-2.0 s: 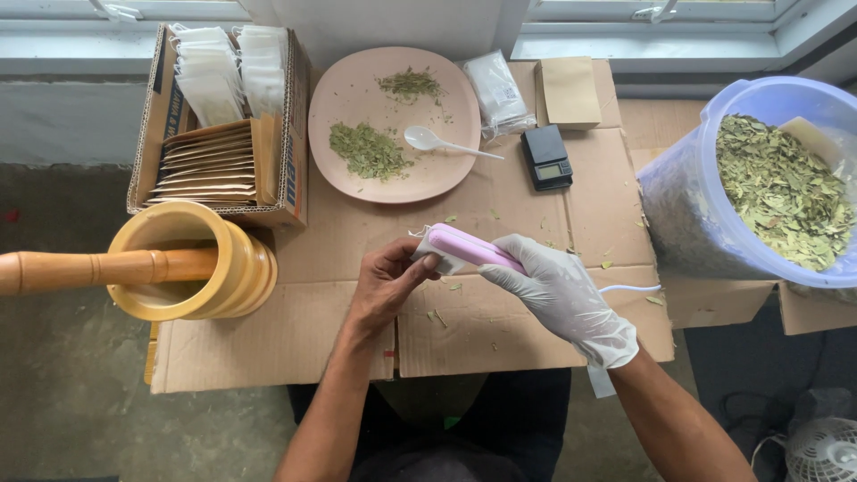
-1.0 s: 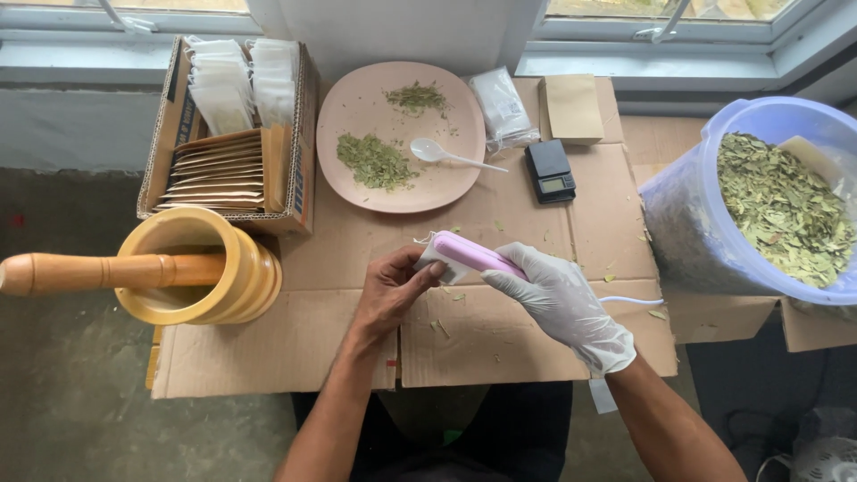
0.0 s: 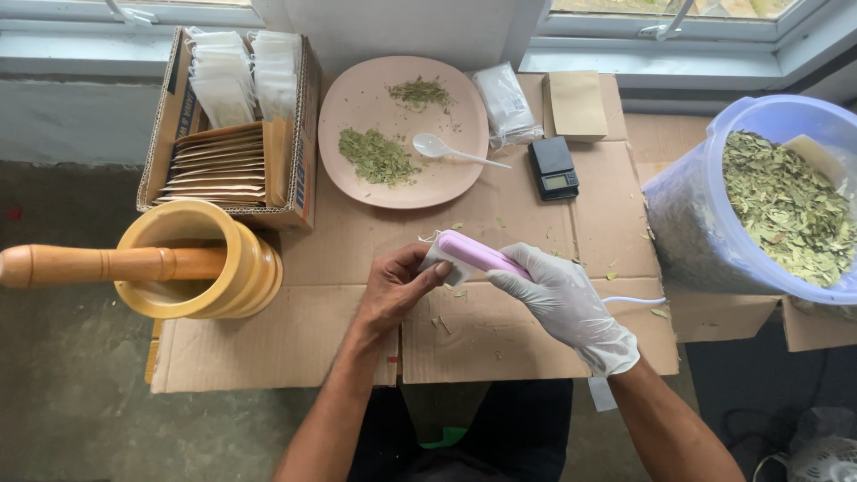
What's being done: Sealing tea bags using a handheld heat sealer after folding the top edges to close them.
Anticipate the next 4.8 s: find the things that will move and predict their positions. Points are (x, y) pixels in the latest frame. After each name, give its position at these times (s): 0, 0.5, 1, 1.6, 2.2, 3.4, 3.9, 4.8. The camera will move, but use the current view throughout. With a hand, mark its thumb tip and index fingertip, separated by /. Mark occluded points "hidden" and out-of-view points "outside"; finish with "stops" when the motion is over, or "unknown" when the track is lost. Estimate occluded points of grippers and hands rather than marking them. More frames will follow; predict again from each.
pink handheld heat sealer: (501, 264) (504, 264) (502, 261) (504, 262) (504, 262) (557, 247) (540, 250) (549, 254)
white tea bag: (446, 264) (448, 264) (447, 262) (448, 262) (448, 262) (439, 247) stops
left hand: (454, 264)/(453, 258) (455, 264)/(455, 258) (455, 263)/(455, 259) (456, 263)/(455, 260) (456, 265)/(455, 259) (441, 255)/(439, 249) stops
right hand: (491, 277)/(496, 266) (492, 277)/(496, 267) (491, 274)/(494, 266) (491, 273)/(495, 265) (490, 276)/(494, 267) (539, 271)/(554, 232) (526, 273)/(543, 235) (606, 161)/(593, 148)

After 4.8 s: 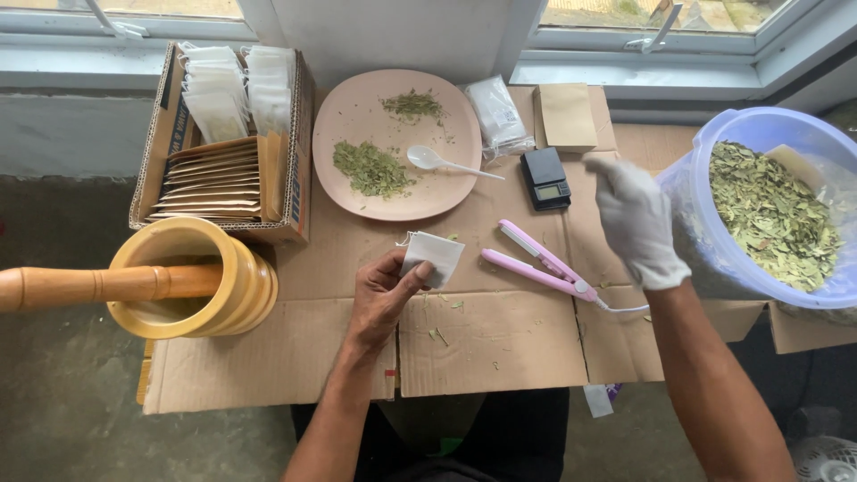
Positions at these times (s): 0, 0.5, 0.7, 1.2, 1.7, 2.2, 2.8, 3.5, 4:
white tea bag: (433, 258) (431, 256) (432, 257) (434, 258) (443, 268) (447, 273) (446, 270) (445, 272) (530, 216)
brown paper pouch: (566, 115) (566, 115) (570, 110) (577, 99) (554, 114) (455, 266) (450, 275) (444, 264) (455, 273)
left hand: (434, 267)/(433, 261) (434, 263)/(433, 259) (434, 264)/(433, 260) (436, 266)/(434, 262) (440, 280)/(441, 275) (443, 287)/(443, 282) (444, 280)/(442, 270) (452, 282)/(448, 272) (437, 287)/(448, 270)
right hand: (595, 170)/(583, 158) (576, 154)/(571, 129) (574, 149)/(567, 137) (590, 124)/(583, 124) (584, 114)/(579, 107) (472, 244)/(461, 233) (458, 270)/(468, 236) (448, 283)/(446, 268) (541, 212)/(540, 163)

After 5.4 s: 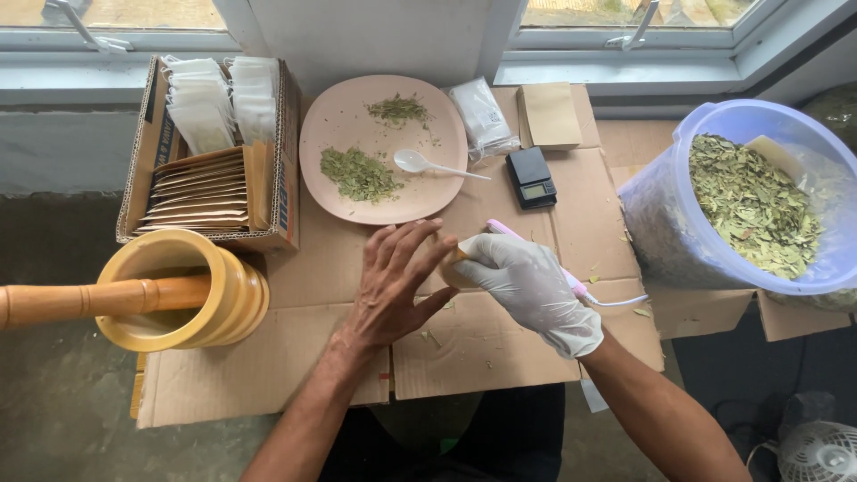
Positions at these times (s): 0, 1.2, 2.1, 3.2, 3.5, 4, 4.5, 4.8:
white tea bag: hidden hidden hidden hidden hidden (491, 263) (480, 261) (475, 249)
brown paper pouch: (454, 268) (458, 275) (457, 284) (457, 286) (457, 284) (450, 278) stops
left hand: (458, 285)/(458, 240) (456, 302)/(467, 256) (442, 303)/(470, 231) (456, 305)/(465, 243) (456, 303)/(468, 253) (449, 295)/(441, 250) (447, 301)/(439, 250) (452, 302)/(438, 245)
right hand: (456, 267)/(452, 259) (468, 281)/(461, 265) (468, 293)/(466, 280) (476, 270)/(469, 268) (469, 280)/(463, 266) (470, 256)/(473, 249) (482, 276)/(472, 256) (475, 259)/(464, 240)

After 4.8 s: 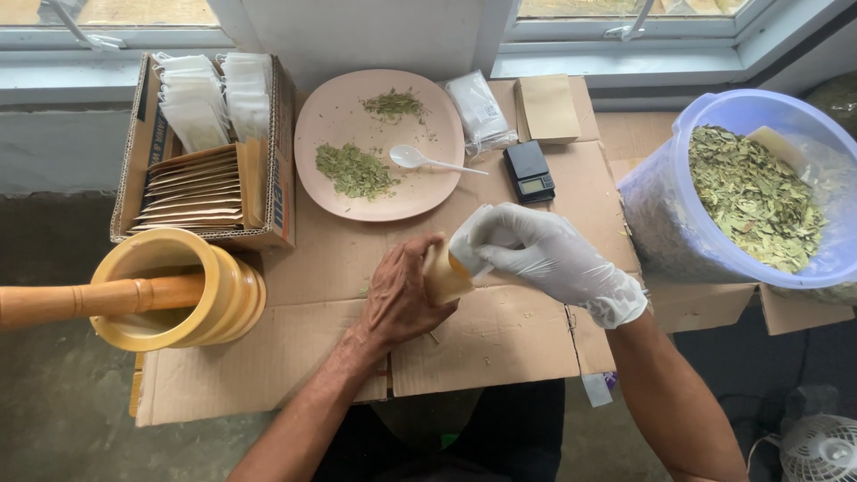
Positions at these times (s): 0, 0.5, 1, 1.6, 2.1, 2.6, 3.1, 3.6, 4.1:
white tea bag: (470, 245) (460, 235) (441, 241) (440, 242) hidden hidden hidden hidden hidden
brown paper pouch: (446, 274) (433, 263) (427, 260) (423, 261) (421, 264) (423, 265) (427, 258) (439, 233) (432, 250)
left hand: (450, 299)/(434, 241) (446, 285)/(417, 226) (442, 275)/(412, 224) (434, 269)/(407, 218) (434, 266)/(404, 221) (439, 268)/(409, 229) (447, 276)/(423, 243) (401, 244)/(405, 221) (434, 265)/(434, 282)
right hand: (470, 255)/(459, 237) (455, 253)/(468, 172) (446, 256)/(446, 236) (444, 253)/(434, 242) (446, 256)/(438, 246) (448, 240)/(438, 234) (437, 272)/(445, 247) (463, 238)/(473, 225) (444, 243)/(447, 229)

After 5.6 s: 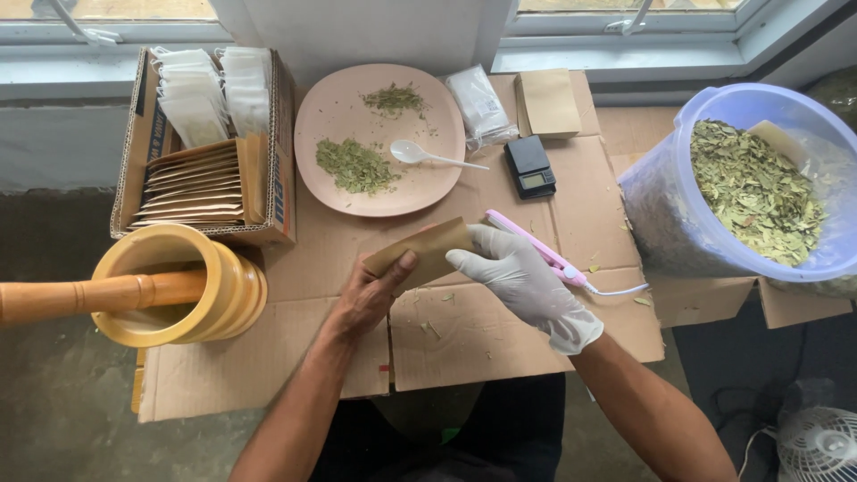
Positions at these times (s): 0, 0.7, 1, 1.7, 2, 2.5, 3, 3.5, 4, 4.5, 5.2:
brown paper pouch: (420, 256) (419, 268) (423, 264) (416, 251) (430, 265) (425, 265) (424, 274) (425, 276) (440, 291) (451, 281) (445, 268)
left hand: (428, 241)/(435, 263) (432, 264)/(445, 263) (416, 262)/(436, 258) (397, 257)/(420, 239) (419, 257)/(425, 227) (428, 238)/(428, 244) (425, 236)/(426, 241) (430, 244)/(434, 239) (428, 253)/(431, 244) (438, 250)/(442, 234) (440, 245)/(441, 232)
right hand: (430, 255)/(428, 229) (447, 272)/(444, 280) (443, 271)/(435, 251) (453, 240)/(454, 232) (457, 245)/(458, 239) (457, 250)/(455, 243) (452, 252)/(450, 252) (453, 257)/(452, 256) (458, 256)/(449, 247) (463, 257)/(462, 248) (469, 240)/(470, 248)

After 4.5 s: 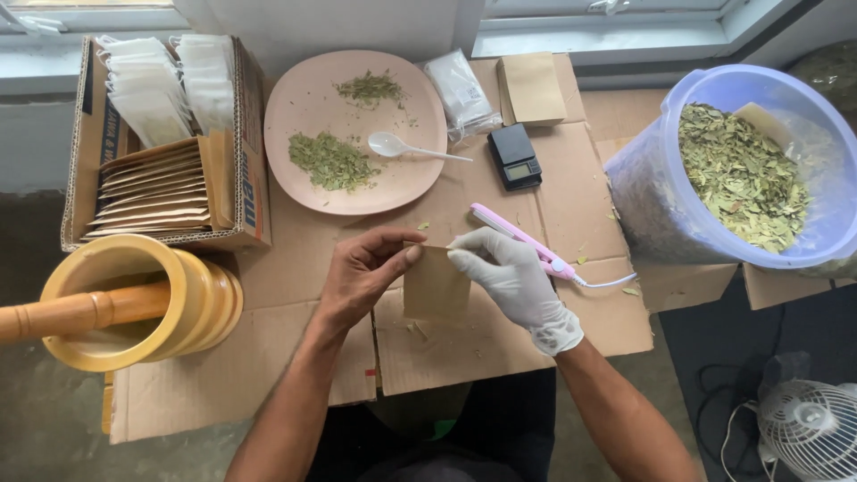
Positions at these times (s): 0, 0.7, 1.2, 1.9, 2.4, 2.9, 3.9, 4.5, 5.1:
pink handheld heat sealer: (528, 244) (528, 244) (528, 244) (528, 244) (518, 247) (532, 253) (490, 255) stops
brown paper pouch: (437, 283) (430, 269) (426, 285) (428, 266) (421, 261) (425, 263) (434, 272) stops
left hand: (422, 252)/(425, 234) (424, 246)/(424, 231) (439, 254)/(436, 254) (441, 262)/(435, 266) (413, 251)/(416, 250) (415, 248)/(419, 244) (422, 256)/(432, 256) (437, 268)/(438, 260) (439, 268)/(436, 264)
right hand: (449, 256)/(447, 246) (455, 237)/(456, 245) (439, 243)/(442, 247) (452, 240)/(451, 241) (504, 277)/(527, 224) (513, 275)/(520, 234) (476, 272)/(478, 251) (477, 268)/(478, 251) (474, 266)/(476, 250)

